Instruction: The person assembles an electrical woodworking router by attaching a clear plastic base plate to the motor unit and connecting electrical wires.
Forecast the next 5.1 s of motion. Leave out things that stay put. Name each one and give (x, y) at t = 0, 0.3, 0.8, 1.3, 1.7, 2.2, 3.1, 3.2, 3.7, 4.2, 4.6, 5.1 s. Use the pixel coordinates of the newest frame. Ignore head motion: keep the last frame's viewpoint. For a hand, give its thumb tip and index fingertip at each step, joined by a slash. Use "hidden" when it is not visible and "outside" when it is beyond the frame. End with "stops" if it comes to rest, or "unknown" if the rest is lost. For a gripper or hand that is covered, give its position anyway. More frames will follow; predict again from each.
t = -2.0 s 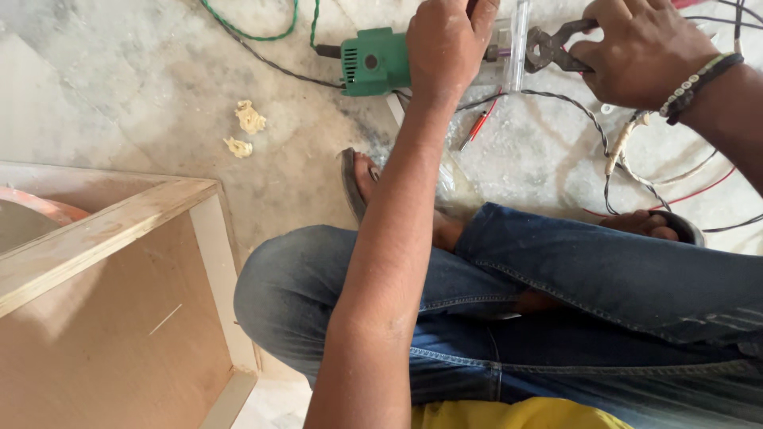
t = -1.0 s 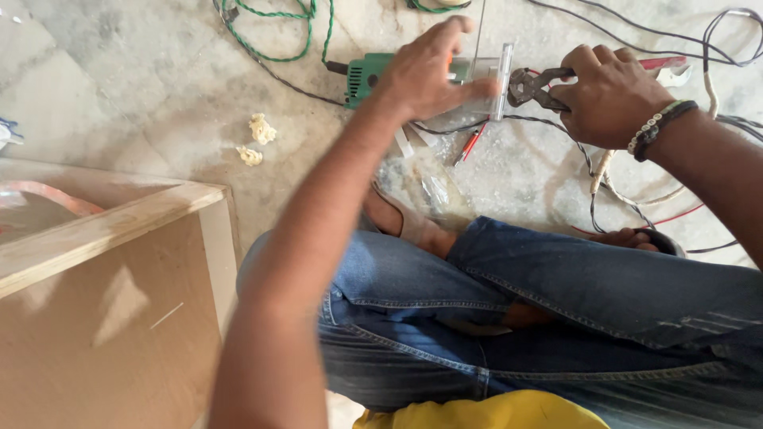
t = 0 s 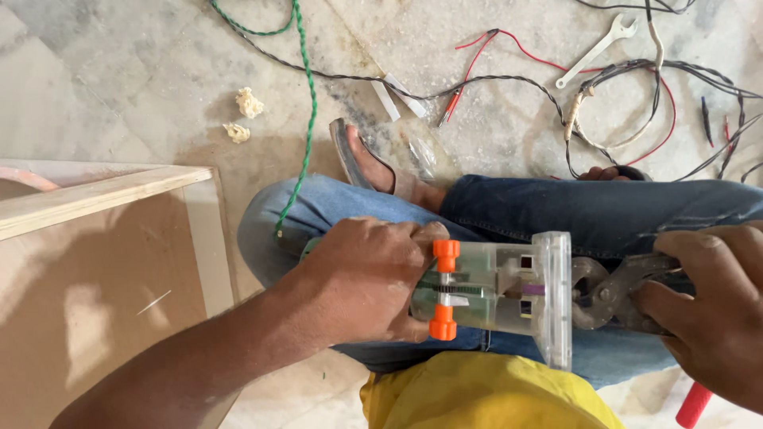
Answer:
green trim router with clear base: (435, 290) (425, 314) (430, 324) (365, 176) (410, 94) (392, 47) (397, 28) stops
red-handled pincers: (638, 292) (624, 314) (629, 335) (696, 150) (634, 124) (649, 118) (615, 149) (612, 148) (608, 151) (599, 159) (611, 181) (642, 123)
purple router bit: (533, 290) (526, 308) (531, 321) (632, 131) (583, 107) (601, 93) (581, 123) (580, 124) (555, 124) (557, 142) (559, 157) (532, 58)
dark metal collet nut: hidden hidden hidden (597, 117) (550, 104) (568, 93) (555, 128) (554, 132) (533, 120) hidden hidden hidden
thin flat steel spanner: hidden hidden (509, 270) (480, 122) (465, 43) (442, 0) outside stops
left hand: (439, 331)/(431, 252) (426, 353)/(422, 275) (421, 364)/(425, 277) (361, 213)/(368, 147) (407, 134)/(395, 87) (393, 80)/(396, 23) (570, 141)/(588, 97) (571, 144)/(588, 103) (547, 136)/(544, 110) (546, 142)/(518, 150) (551, 151)/(518, 154) (480, 75)/(450, 96)
right hand: (648, 328)/(639, 296) (645, 344)/(631, 314) (634, 354)/(627, 322) (682, 196)/(673, 184) (636, 153)/(633, 146) (644, 145)/(632, 140) (608, 164)/(579, 164) (604, 161)/(569, 157) (609, 169)/(574, 141) (626, 186)/(587, 155) (645, 200)/(604, 201) (671, 140)/(644, 123)

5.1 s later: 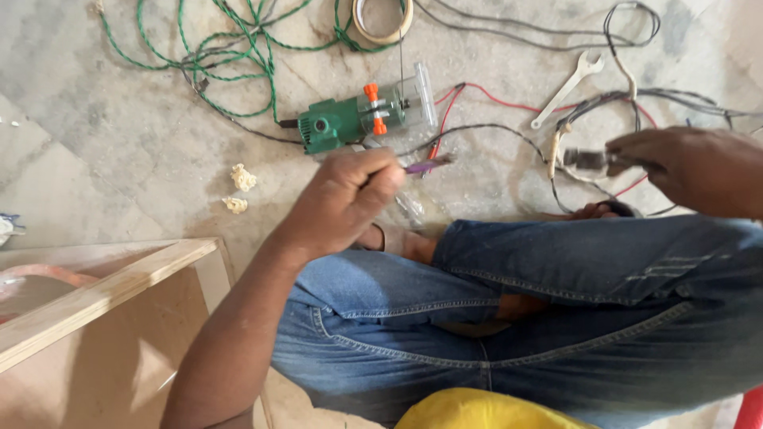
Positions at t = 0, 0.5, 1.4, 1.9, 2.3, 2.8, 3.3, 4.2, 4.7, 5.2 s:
red-handled pincers: (614, 160) (586, 155) (638, 130) stops
purple router bit: (424, 166) (469, 187) (501, 173) (483, 178) (461, 175) (463, 186) stops
red-orange router bit: (433, 151) (433, 151) (433, 151) hidden hidden hidden (452, 164) (482, 166) (479, 172) (487, 158)
dark metal collet nut: hidden hidden hidden hidden hidden hidden hidden hidden (465, 174) (476, 161)
left hand: (397, 174)/(379, 191) (452, 189)/(442, 192) (454, 182)/(457, 201) (436, 173)/(454, 181) (437, 161)/(444, 170) (435, 153)/(441, 158) (430, 144)/(444, 147) (446, 158)/(461, 153) (460, 178)/(467, 158) (444, 181)/(468, 149)
right hand: (644, 176)/(615, 160) (582, 179)/(577, 148) (521, 179)/(520, 168) (501, 168)/(500, 162) (471, 175)/(470, 159) (449, 167)/(448, 162) (457, 165)/(458, 155) (494, 176)/(495, 159) (487, 175)/(488, 163) (496, 158)/(482, 153)

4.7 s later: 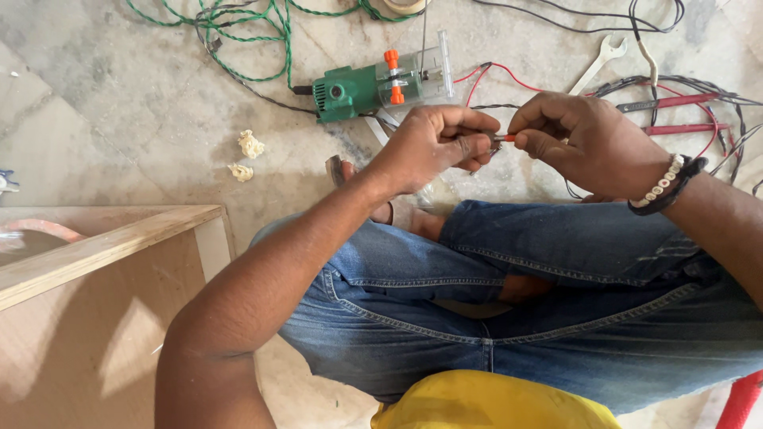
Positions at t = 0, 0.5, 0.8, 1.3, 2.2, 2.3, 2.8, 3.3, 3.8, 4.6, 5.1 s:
red-orange router bit: (508, 138) (518, 126) (518, 126) (520, 125) (530, 123) (532, 124) (529, 131) (533, 126) (529, 137) (532, 134) (525, 137)
dark metal collet nut: (492, 141) (505, 127) (506, 128) (506, 126) (510, 127) (512, 128) (506, 133) (510, 130) (507, 141) stops
left hand: (488, 143)/(495, 126) (472, 144)/(499, 113) (474, 137)/(497, 112) (483, 141)/(491, 118) (490, 140)/(484, 124) (492, 142)/(486, 126) (490, 141)/(493, 119) (490, 144)/(489, 122) (492, 150)/(486, 133) (499, 157)/(495, 130) (500, 156)/(499, 130)
right hand: (516, 141)/(517, 131) (526, 126)/(511, 122) (526, 125)/(511, 121) (528, 125)/(513, 121) (536, 128)/(522, 116) (538, 130)/(526, 120) (533, 128)/(516, 135) (538, 130)/(523, 124) (529, 154)/(528, 133) (537, 139)/(523, 132) (533, 144)/(515, 139)

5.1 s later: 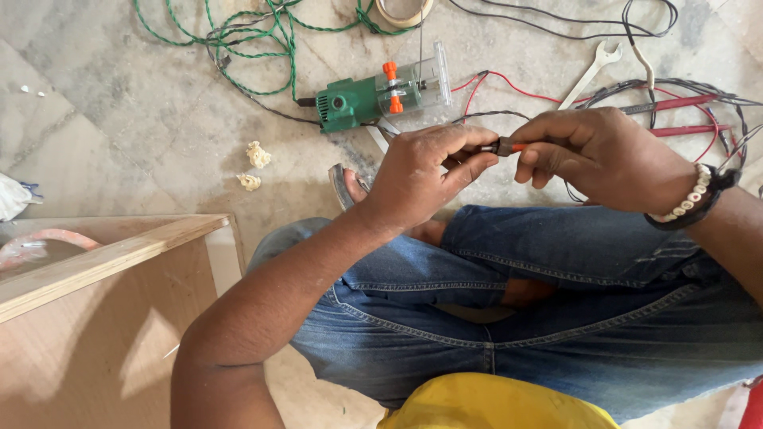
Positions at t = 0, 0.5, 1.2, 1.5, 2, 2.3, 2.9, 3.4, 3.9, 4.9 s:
red-orange router bit: (517, 147) (522, 144) (521, 143) (521, 138) (520, 138) (524, 140) (519, 154) (521, 149) (527, 149) (537, 150)
left hand: (496, 164)/(495, 138) (496, 165)/(494, 140) (489, 156)/(489, 136) (488, 152)/(485, 132) (493, 158)/(488, 134) (499, 164)/(496, 136) (494, 171)/(487, 153) (488, 164)/(487, 155) (495, 170)/(496, 157) (499, 168)/(503, 169)
right hand: (530, 151)/(512, 146) (535, 150)/(518, 143) (530, 155)/(508, 133) (533, 147)/(517, 134) (532, 145)/(514, 136) (536, 143)/(516, 139) (524, 161)/(510, 158) (527, 167)/(519, 140) (525, 172)/(518, 139) (522, 176)/(515, 144)

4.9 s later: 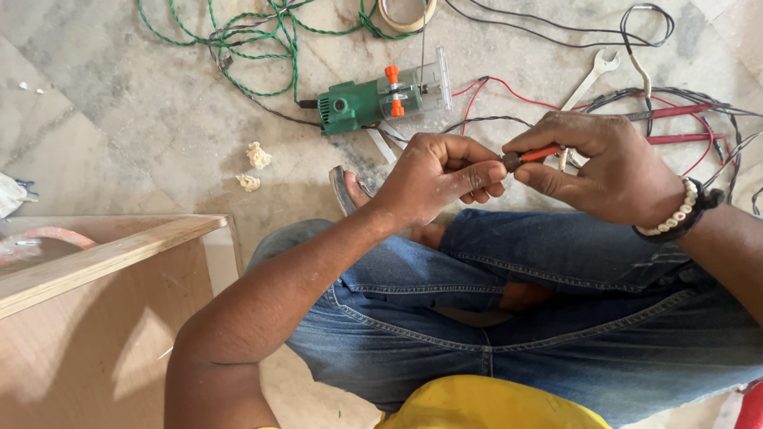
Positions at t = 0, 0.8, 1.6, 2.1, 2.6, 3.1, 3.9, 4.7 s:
red-orange router bit: (536, 154) (533, 159) (563, 101) (509, 92) (486, 85) (485, 66) (487, 67) (478, 65)
dark metal collet nut: (511, 161) (511, 165) (539, 108) (498, 94) (478, 86) (478, 67) (476, 69) (469, 67)
thin flat steel spanner: (423, 52) (423, 52) (423, 52) (394, 43) (392, 48) (397, 43) (403, 34) (403, 34)
left hand: (499, 171)/(503, 172) (502, 174)/(502, 173) (444, 42)/(424, 24) (435, 44)/(429, 43) (431, 56)/(420, 47) (435, 45)/(416, 17) (465, 71)/(454, 67) (456, 69)/(446, 61)
right hand: (522, 179)/(515, 147) (527, 178)/(517, 153) (555, 110)/(542, 104) (507, 95)/(501, 90) (487, 86)/(478, 83) (495, 69)/(480, 63) (489, 69)/(479, 65) (488, 63)/(477, 66)

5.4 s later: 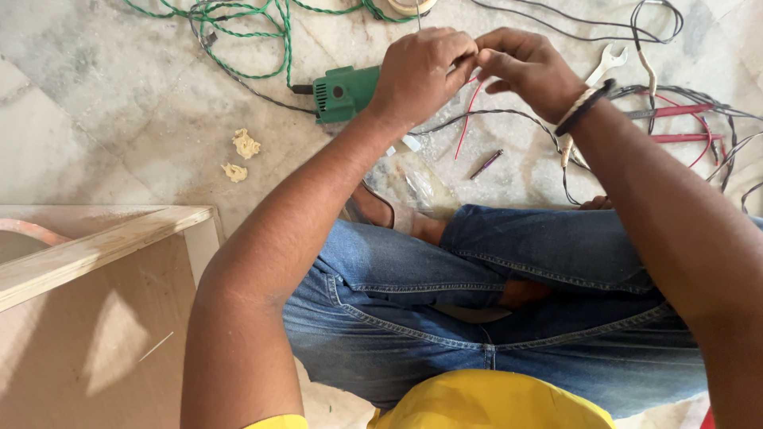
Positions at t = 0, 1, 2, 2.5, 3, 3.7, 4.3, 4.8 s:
red-orange router bit: hidden (480, 73) (485, 70) (500, 56) (490, 48) (477, 79) (453, 89) (452, 88)
dark metal collet nut: hidden (472, 72) (476, 72) (489, 61) (474, 53) (460, 84) (441, 92) (440, 91)
thin flat steel spanner: (418, 18) (433, 31) (421, 40) (421, 40) (421, 40) (421, 40) (405, 51) (399, 55)
left hand: (476, 60)/(467, 56) (453, 50)/(443, 51) (405, 52)/(395, 44) (483, 75)/(470, 68) (467, 59)/(460, 58) (419, 44)/(410, 45) (427, 51)/(415, 53) (426, 49)/(416, 53)
right hand: (484, 56)/(473, 56) (482, 73)/(476, 64) (490, 69)/(493, 55) (512, 46)/(512, 43) (501, 48)/(497, 44) (482, 79)/(480, 78) (466, 89)/(462, 89) (467, 86)/(470, 84)

